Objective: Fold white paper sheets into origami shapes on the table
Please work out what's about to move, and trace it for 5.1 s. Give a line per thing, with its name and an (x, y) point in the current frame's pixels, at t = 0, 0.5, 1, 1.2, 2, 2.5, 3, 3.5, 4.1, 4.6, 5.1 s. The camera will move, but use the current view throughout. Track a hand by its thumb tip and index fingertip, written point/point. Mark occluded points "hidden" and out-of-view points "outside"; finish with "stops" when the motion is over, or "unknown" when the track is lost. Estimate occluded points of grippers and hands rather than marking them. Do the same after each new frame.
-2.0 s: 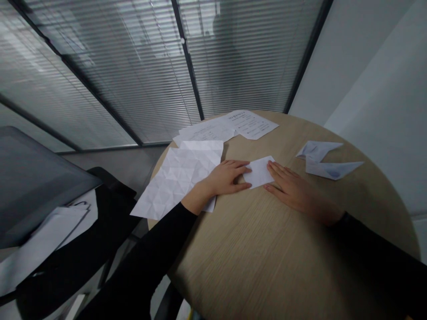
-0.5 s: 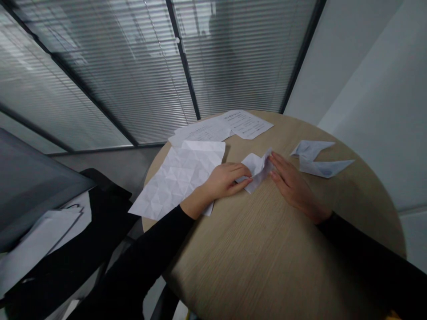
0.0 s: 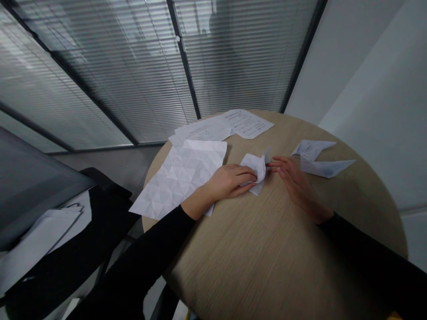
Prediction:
small folded white paper sheet: (256, 172) (259, 173) (260, 173) (265, 173) (254, 177) stops
left hand: (254, 186)/(257, 185) (256, 193)/(262, 192) (252, 182)/(255, 177) (252, 186)/(250, 176) (251, 190)/(258, 178) (250, 184)/(249, 168) (249, 180)/(247, 166) (247, 176)/(239, 160) (248, 176)/(239, 158) (249, 178)/(239, 160) (249, 180)/(241, 160)
right hand: (277, 168)/(271, 158) (268, 173)/(268, 159) (275, 170)/(274, 169) (288, 168)/(285, 165) (267, 184)/(257, 170) (267, 185)/(258, 168) (267, 184)/(258, 168) (267, 184)/(258, 168) (267, 185)/(258, 168) (267, 181)/(266, 162) (267, 180)/(269, 159)

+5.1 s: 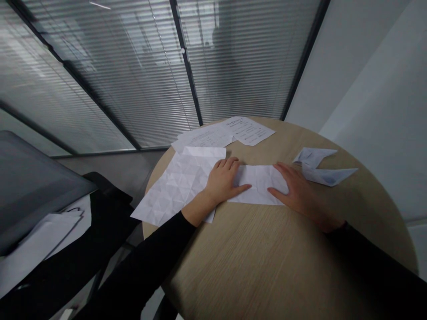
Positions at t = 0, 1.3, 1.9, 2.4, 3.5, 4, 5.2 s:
small folded white paper sheet: (258, 184) (258, 191) (256, 191) (258, 193) (254, 197) stops
left hand: (251, 187)/(243, 166) (250, 188)/(244, 179) (245, 185)/(244, 178) (250, 190)/(251, 181) (250, 187)/(242, 172) (246, 184)/(245, 176) (253, 193)/(251, 179)
right hand: (269, 187)/(271, 166) (269, 193)/(268, 194) (270, 191)/(268, 192) (271, 185)/(274, 167) (268, 193)/(259, 192) (267, 195)/(257, 189) (266, 193)/(258, 186)

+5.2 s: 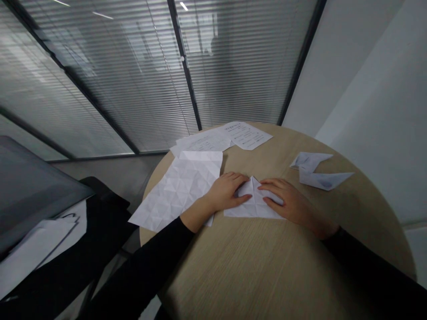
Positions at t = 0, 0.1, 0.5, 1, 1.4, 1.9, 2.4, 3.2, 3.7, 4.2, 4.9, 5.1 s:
left hand: (252, 198)/(250, 183) (252, 198)/(250, 183) (252, 196)/(249, 183) (248, 190)/(250, 182) (243, 186)/(248, 181) (243, 184)/(242, 185) (250, 194)/(249, 186) (253, 205)/(251, 195) (247, 202)/(251, 200) (243, 191)/(245, 190) (252, 210)/(248, 195) (252, 220)/(250, 195)
right hand: (265, 197)/(256, 190) (265, 197)/(256, 190) (265, 197)/(256, 190) (264, 197)/(256, 190) (265, 198)/(256, 191) (265, 197)/(255, 190) (263, 202)/(254, 190) (265, 212)/(257, 195) (269, 197)/(262, 196) (273, 192)/(270, 190) (269, 202)/(265, 192) (267, 210)/(263, 191)

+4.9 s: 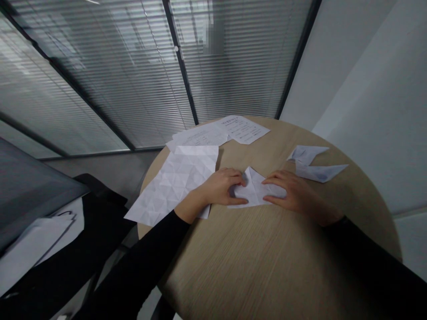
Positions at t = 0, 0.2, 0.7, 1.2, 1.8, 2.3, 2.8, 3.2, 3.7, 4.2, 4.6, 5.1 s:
left hand: (248, 204)/(244, 189) (248, 213)/(246, 189) (239, 182)/(242, 182) (251, 195)/(246, 183) (250, 197)/(250, 182) (251, 207)/(255, 190) (252, 204)/(253, 196) (251, 194)/(250, 186) (244, 181)/(238, 181) (239, 178)/(233, 176) (235, 175)/(231, 177) (236, 177)/(232, 180)
right hand: (265, 196)/(261, 186) (263, 203)/(259, 185) (265, 194)/(260, 192) (261, 189)/(262, 178) (270, 189)/(260, 186) (268, 191)/(258, 185) (270, 185)/(260, 186) (273, 178)/(271, 178) (269, 179)/(269, 170) (269, 189)/(276, 184) (270, 186)/(275, 181) (271, 183)/(276, 179)

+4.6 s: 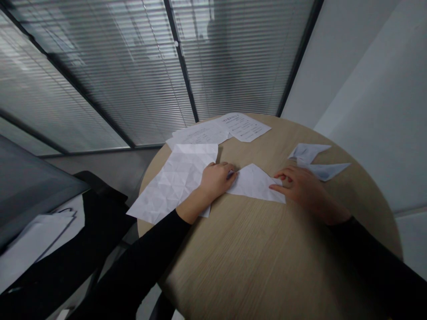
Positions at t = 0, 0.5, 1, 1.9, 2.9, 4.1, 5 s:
left hand: (236, 173)/(232, 176) (236, 175)/(232, 178) (239, 178)/(236, 180) (237, 180)/(241, 180) (240, 198)/(236, 194) (248, 196)/(255, 190) (245, 187)/(241, 191)
right hand: (270, 184)/(275, 180) (271, 181)/(276, 177) (271, 182)/(273, 184) (274, 180)/(275, 184) (275, 189)/(271, 190) (272, 198)/(269, 191) (275, 187)/(267, 188)

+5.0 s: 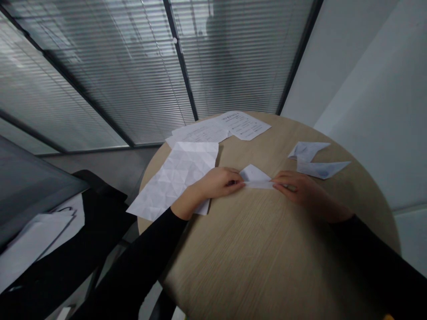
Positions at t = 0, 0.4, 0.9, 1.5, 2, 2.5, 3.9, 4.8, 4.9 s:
left hand: (245, 185)/(241, 190) (239, 180)/(237, 178) (234, 182)/(239, 184) (243, 186)/(236, 183) (240, 184)/(237, 186) (241, 185)/(239, 185) (247, 185)/(244, 185) (244, 180)/(242, 181) (244, 179)/(241, 180)
right hand: (274, 185)/(267, 186) (275, 181)/(264, 177) (279, 182)/(270, 182) (278, 183)/(274, 185) (271, 185)/(270, 182) (274, 182)/(271, 184) (272, 183)/(268, 185) (268, 193)/(262, 186) (269, 194)/(261, 186)

